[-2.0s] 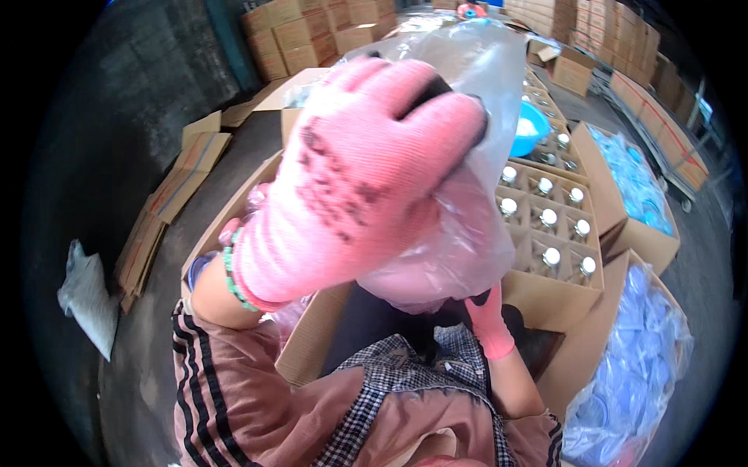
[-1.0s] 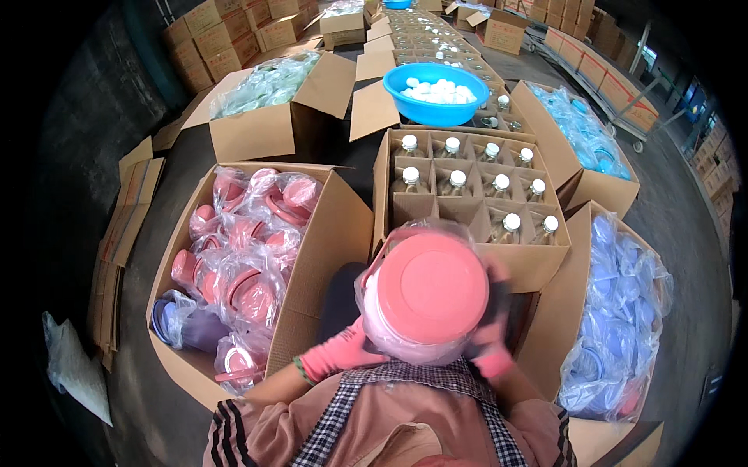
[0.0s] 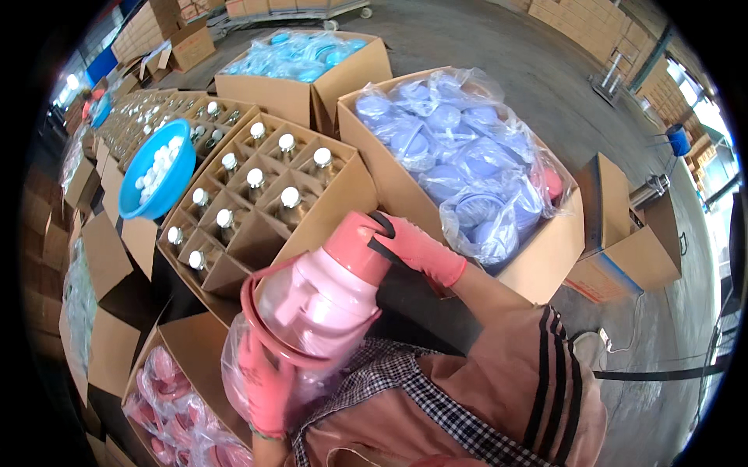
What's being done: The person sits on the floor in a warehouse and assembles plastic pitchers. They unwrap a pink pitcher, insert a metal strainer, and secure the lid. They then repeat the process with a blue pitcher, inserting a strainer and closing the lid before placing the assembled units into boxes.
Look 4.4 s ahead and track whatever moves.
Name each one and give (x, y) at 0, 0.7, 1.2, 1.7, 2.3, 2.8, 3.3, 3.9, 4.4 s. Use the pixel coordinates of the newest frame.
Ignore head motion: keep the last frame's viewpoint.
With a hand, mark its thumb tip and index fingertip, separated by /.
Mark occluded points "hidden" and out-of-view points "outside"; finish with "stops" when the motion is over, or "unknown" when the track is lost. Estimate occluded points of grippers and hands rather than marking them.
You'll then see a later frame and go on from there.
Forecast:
pink pitcher body: (310, 315) (307, 327) (250, 293) (292, 342) (294, 330) (281, 342) stops
coral round lid with black center: hidden hidden (165, 349) (229, 320) (229, 300) (175, 304) (169, 297) (213, 368) (213, 401)
clear plastic bag: (275, 379) (267, 391) (270, 381) (287, 398) stops
left hand: (287, 345)/(257, 318) (283, 395)/(261, 375) (295, 401)/(281, 385) (308, 415)/(305, 402) (233, 346)/(200, 328) (195, 348)/(175, 334) (191, 329)/(171, 323) (286, 426)/(181, 357) (299, 438)/(260, 394)
right hand: (365, 240)/(374, 217) (337, 281)/(321, 255) (272, 248)/(258, 214) (330, 380)/(327, 362) (244, 247)/(238, 251) (215, 336)/(177, 298) (185, 316)/(177, 265) (242, 391)/(185, 337) (244, 423)/(196, 365)

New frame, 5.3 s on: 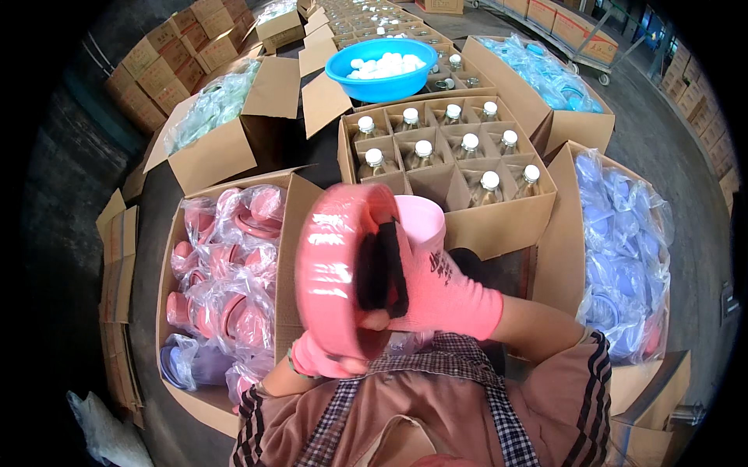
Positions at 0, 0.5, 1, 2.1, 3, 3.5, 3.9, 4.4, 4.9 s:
pink pitcher body: (418, 233) (418, 233) (418, 233) (418, 233) (418, 233) (418, 233) (401, 268) (402, 263) (403, 271)
coral round lid with black center: (348, 271) (398, 269) (417, 193) (342, 189) (249, 206) (300, 237) (312, 242) (392, 164) (398, 215)
silver flask liner with white cap: (486, 191) (486, 191) (486, 191) (489, 184) (330, 127) (388, 189) (398, 226) (399, 225) hidden
left hand: (366, 374)/(385, 303) (401, 315)/(413, 292) (383, 262)/(370, 213) (330, 218)/(336, 204) (280, 167)/(295, 152) (315, 214)/(334, 200) (330, 210)/(354, 199) (358, 179)/(341, 138) (377, 262)/(360, 196)
right hand: (368, 310)/(382, 221) (416, 230)/(373, 224) (426, 186)/(399, 187) (488, 182)/(498, 167) (419, 189)/(428, 149) (418, 188)/(426, 151) (420, 236)/(415, 214) (454, 116)/(420, 130) (432, 187)/(417, 190)

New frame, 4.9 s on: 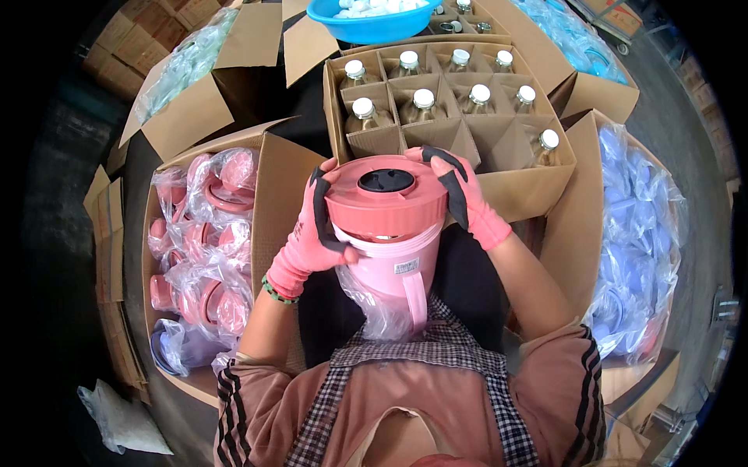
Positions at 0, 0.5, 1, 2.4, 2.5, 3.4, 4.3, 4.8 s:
pink pitcher body: (392, 271) (392, 263) (390, 276) (390, 288) (391, 288) (389, 288) (390, 280) (389, 289)
coral round lid with black center: (387, 193) (390, 187) (387, 197) (387, 211) (388, 211) (381, 208) (385, 204) (392, 218)
left hand: (359, 256)/(337, 168) (359, 246)/(340, 177) (356, 261)/(337, 188) (346, 274)/(334, 218) (348, 276)/(337, 221) (367, 282)/(362, 238) (332, 191)/(330, 171) (344, 208)/(345, 179)
right hand: (433, 157)/(413, 157) (431, 177)/(423, 156) (436, 244)/(436, 185) (438, 265)/(438, 213) (438, 265)/(436, 212) (428, 262)/(424, 219) (451, 170)/(439, 167) (440, 174)/(420, 176)

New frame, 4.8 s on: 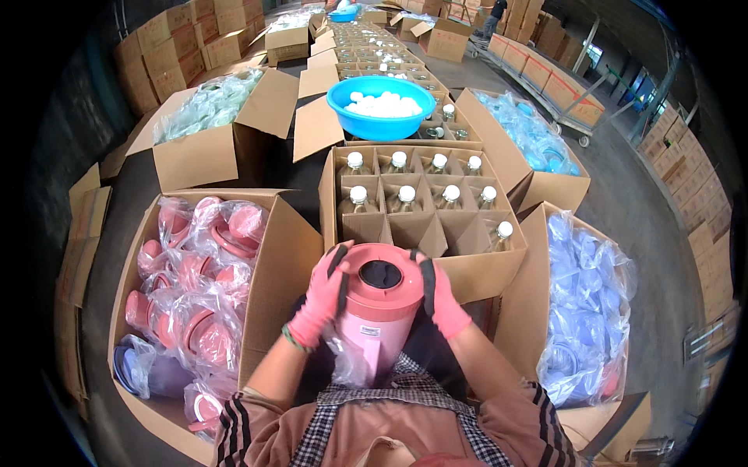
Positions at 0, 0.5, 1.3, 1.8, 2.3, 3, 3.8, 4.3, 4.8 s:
pink pitcher body: (374, 333) (371, 348) (378, 342) (386, 338) (415, 317) (369, 331) (375, 330) stops
coral round lid with black center: (380, 279) (374, 297) (384, 296) (395, 299) (462, 261) (365, 275) (383, 280) stops
clear plastic bag: (346, 358) (346, 358) (346, 358) (346, 358) (322, 332) (184, 210) (470, 226) (413, 220) (369, 190)
left hand: (347, 264)/(348, 243) (341, 258)/(367, 252) (347, 258)/(375, 264) (348, 280)/(370, 282) (291, 341)/(288, 340) (119, 249)/(103, 221) (325, 372)/(333, 319) (368, 220)/(367, 204) (274, 126)/(281, 119)
right hand: (418, 249)/(402, 251) (404, 278)/(406, 266) (389, 288)/(388, 283) (387, 370)/(388, 374) (430, 351)/(426, 348) (375, 366)/(371, 365) (542, 229)/(511, 207) (459, 262)/(455, 235) (447, 208)/(445, 201)

